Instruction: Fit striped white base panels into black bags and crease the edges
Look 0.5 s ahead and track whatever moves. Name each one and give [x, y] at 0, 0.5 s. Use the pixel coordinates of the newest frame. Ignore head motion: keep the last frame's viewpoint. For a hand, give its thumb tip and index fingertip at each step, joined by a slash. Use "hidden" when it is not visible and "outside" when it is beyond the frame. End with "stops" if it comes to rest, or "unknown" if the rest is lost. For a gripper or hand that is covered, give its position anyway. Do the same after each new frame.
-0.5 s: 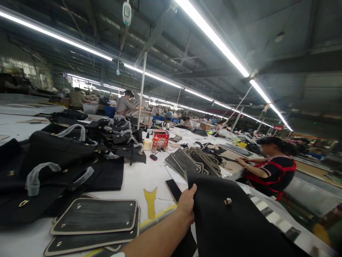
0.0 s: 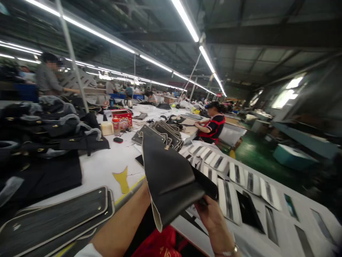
right hand: [201, 189]/[200, 194] [201, 188]/[199, 180]

